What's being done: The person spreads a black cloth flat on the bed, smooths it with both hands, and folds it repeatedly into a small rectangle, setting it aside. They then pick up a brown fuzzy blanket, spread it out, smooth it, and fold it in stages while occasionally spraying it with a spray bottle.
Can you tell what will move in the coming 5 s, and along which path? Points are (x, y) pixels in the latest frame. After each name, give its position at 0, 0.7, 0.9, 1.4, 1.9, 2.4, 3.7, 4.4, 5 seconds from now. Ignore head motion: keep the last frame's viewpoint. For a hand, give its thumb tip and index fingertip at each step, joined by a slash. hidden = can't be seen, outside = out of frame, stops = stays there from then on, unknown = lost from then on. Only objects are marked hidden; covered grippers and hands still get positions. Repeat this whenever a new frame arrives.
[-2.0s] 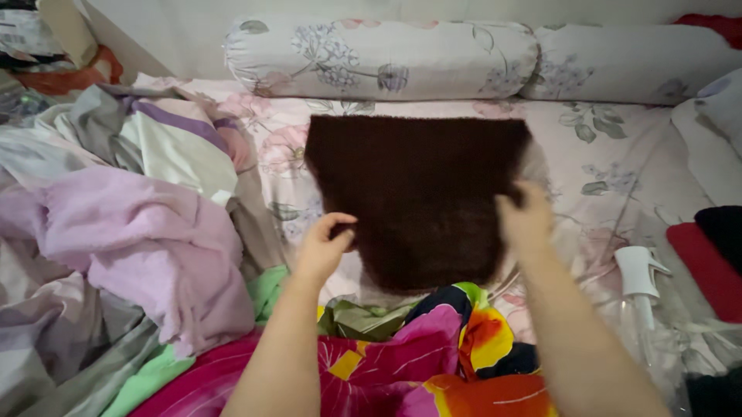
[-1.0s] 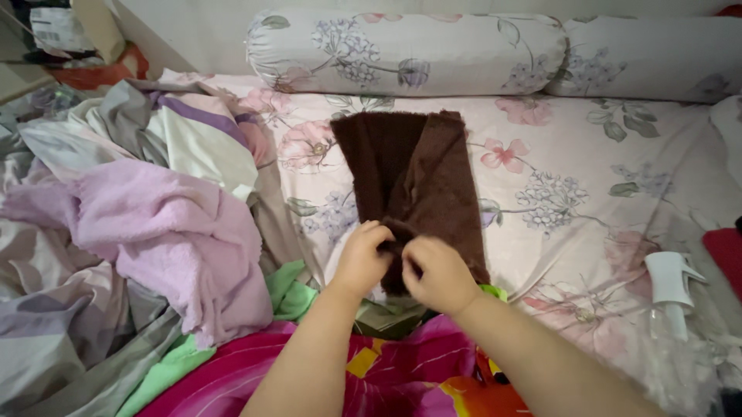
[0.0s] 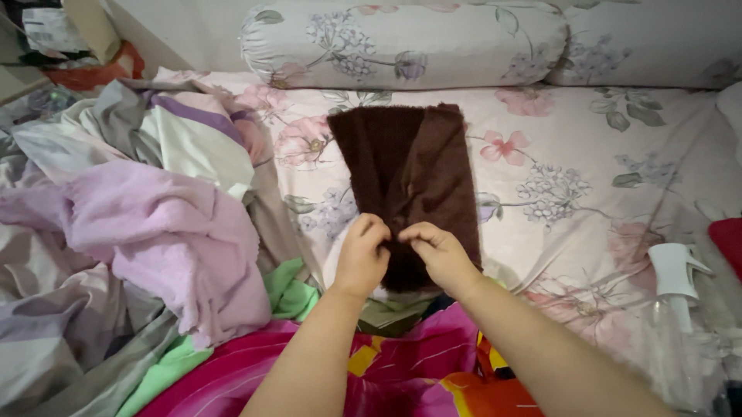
brown fuzzy cloth: (410, 185) (411, 187) (411, 185) (411, 187) (410, 186) (406, 188) (462, 73) (422, 186) (432, 192)
left hand: (381, 246)/(387, 235) (380, 247)/(382, 237) (382, 250)/(383, 239) (385, 248)/(388, 236) (381, 243)/(384, 229) (342, 221)/(343, 207) (332, 99)/(322, 85) (385, 257)/(388, 248) (386, 270)/(372, 241)
right hand: (414, 244)/(401, 240) (410, 238)/(410, 224) (397, 249)/(402, 235) (434, 219)/(430, 222) (409, 249)/(413, 244) (425, 302)/(435, 258) (609, 103)/(631, 92) (479, 241)/(479, 230) (523, 256)/(529, 240)

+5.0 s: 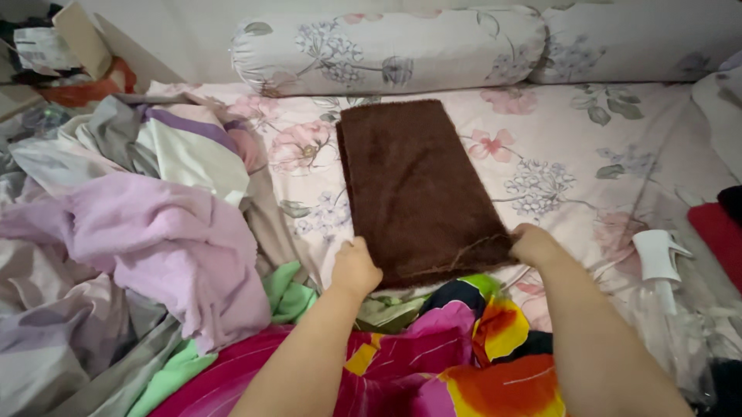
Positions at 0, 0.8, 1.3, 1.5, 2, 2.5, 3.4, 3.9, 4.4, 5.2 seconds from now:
brown fuzzy cloth: (417, 191) (411, 189) (419, 190) (424, 181) (494, 268) (464, 157) (431, 215) stops
clear spray bottle with white nozzle: (665, 303) (665, 303) (665, 303) (665, 303) (665, 303) hidden hidden hidden hidden (559, 246)
left hand: (376, 269)/(361, 242) (390, 256)/(360, 231) (412, 251)/(414, 235) (426, 259)/(430, 231) (397, 252)/(400, 229) (298, 190)/(295, 162) (325, 254)/(325, 248) (399, 260)/(382, 227) (377, 249)/(355, 219) (303, 222)/(298, 221)
right hand: (508, 247)/(513, 231) (471, 228)/(495, 206) (522, 210)/(535, 181) (444, 284)/(426, 212) (523, 276)/(501, 266) (624, 153)/(619, 134) (556, 247)/(542, 235) (424, 246)/(429, 214) (534, 232)/(555, 214) (538, 223)/(551, 183)

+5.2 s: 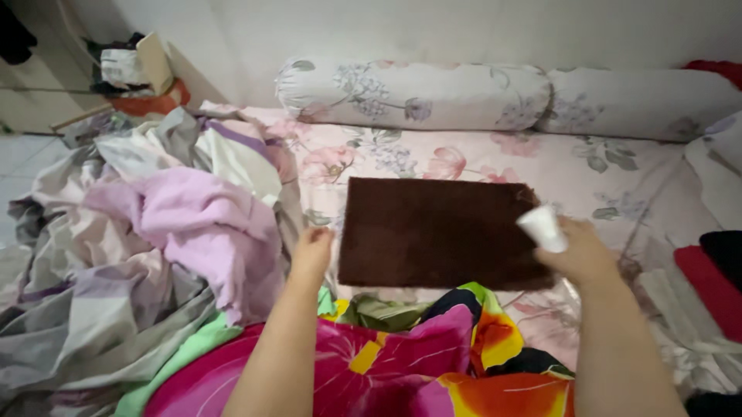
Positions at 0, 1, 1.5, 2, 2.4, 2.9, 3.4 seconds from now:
brown fuzzy cloth: (441, 234) (441, 234) (441, 234) (441, 234) (445, 238) (445, 235) (444, 251)
clear spray bottle with white nozzle: (559, 272) (551, 294) (578, 284) (647, 335) (647, 335) (647, 335) hidden
left hand: (333, 231)/(328, 231) (335, 244)/(334, 244) (360, 265)/(348, 264) (355, 266)/(334, 258) (351, 270)/(353, 248) (342, 265)/(347, 251) (345, 252)/(348, 240)
right hand: (544, 256)/(557, 221) (526, 276)/(530, 261) (558, 253)/(566, 243) (586, 265)/(628, 248) (535, 265)/(549, 268) (545, 258)/(552, 241) (568, 247)/(563, 241)

